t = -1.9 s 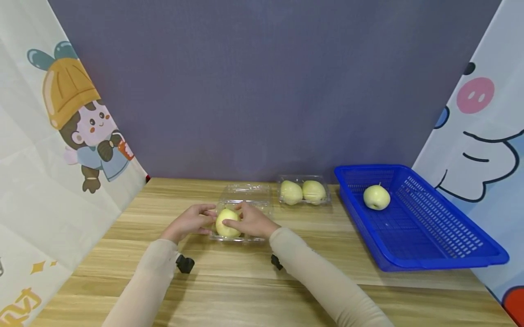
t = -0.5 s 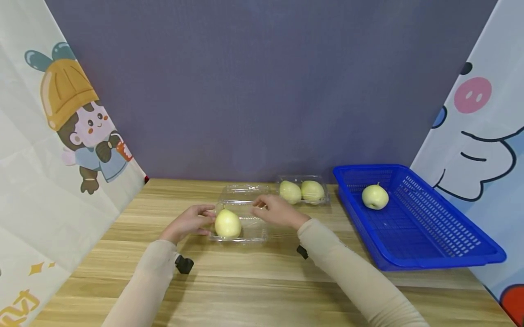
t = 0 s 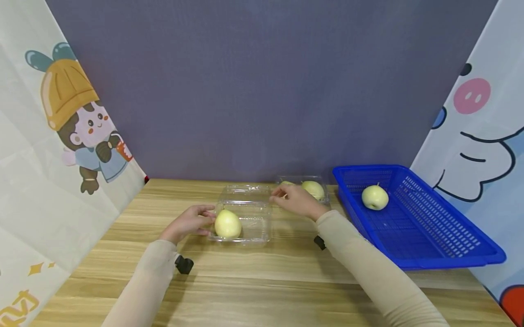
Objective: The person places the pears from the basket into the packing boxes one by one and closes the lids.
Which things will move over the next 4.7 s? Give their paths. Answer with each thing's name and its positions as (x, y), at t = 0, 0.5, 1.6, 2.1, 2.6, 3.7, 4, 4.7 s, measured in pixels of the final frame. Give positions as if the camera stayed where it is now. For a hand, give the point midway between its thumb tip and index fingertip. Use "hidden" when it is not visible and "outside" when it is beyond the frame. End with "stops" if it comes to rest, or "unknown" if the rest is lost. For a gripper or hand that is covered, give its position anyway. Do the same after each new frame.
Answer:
right hand: (272, 199) (302, 182) (349, 174) (367, 178) (372, 186) (371, 199) (373, 200) (375, 202)

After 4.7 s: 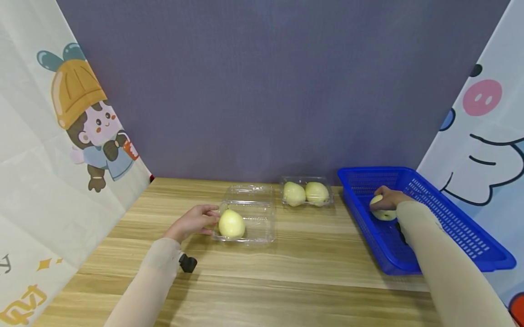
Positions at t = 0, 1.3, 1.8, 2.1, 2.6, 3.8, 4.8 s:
yellow pear: (382, 207) (382, 189) (375, 180) (368, 175) (355, 172) (318, 176) (291, 191)
right hand: (380, 204) (379, 183) (371, 173) (364, 169) (351, 167) (314, 172) (287, 191)

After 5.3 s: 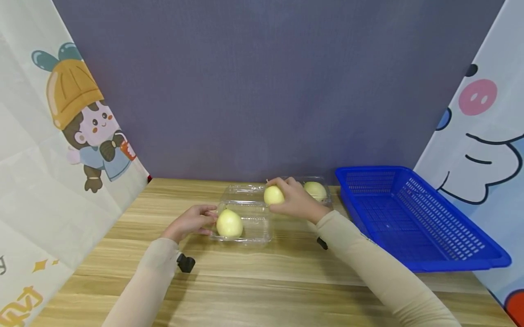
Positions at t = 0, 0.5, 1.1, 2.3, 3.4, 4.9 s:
yellow pear: (274, 197) (261, 207) (256, 212) (253, 224) stops
right hand: (270, 198) (256, 208) (252, 214) (247, 226) (257, 214) (274, 222)

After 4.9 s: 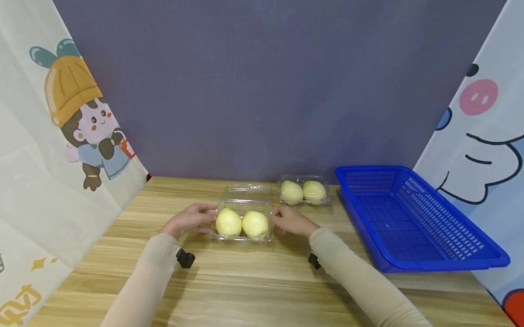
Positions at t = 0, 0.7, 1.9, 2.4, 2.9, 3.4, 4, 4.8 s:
left hand: (217, 213) (217, 209) (222, 202) (222, 203) (223, 200) (222, 194) (220, 185) (217, 183)

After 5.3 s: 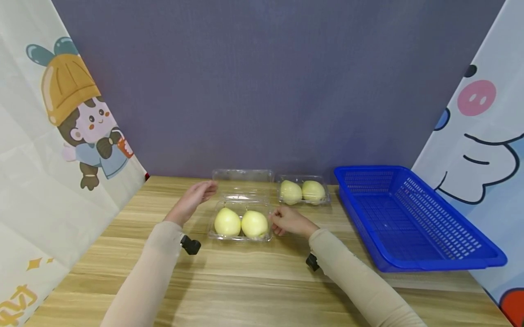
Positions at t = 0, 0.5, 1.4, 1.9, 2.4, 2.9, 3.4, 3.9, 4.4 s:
clear plastic clamshell box: (242, 210) (241, 212) (240, 219) stops
left hand: (214, 183) (212, 183) (216, 191) (217, 198) (218, 203) (219, 209) (221, 213) stops
right hand: (272, 221) (272, 221) (272, 222) (273, 222) (272, 221) (273, 221) (273, 219) (275, 226) (272, 236)

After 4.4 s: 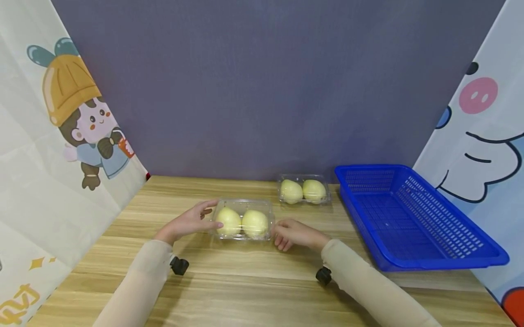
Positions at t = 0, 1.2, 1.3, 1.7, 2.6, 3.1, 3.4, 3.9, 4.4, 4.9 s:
left hand: (220, 213) (220, 212) (218, 211) (213, 213) (213, 224) stops

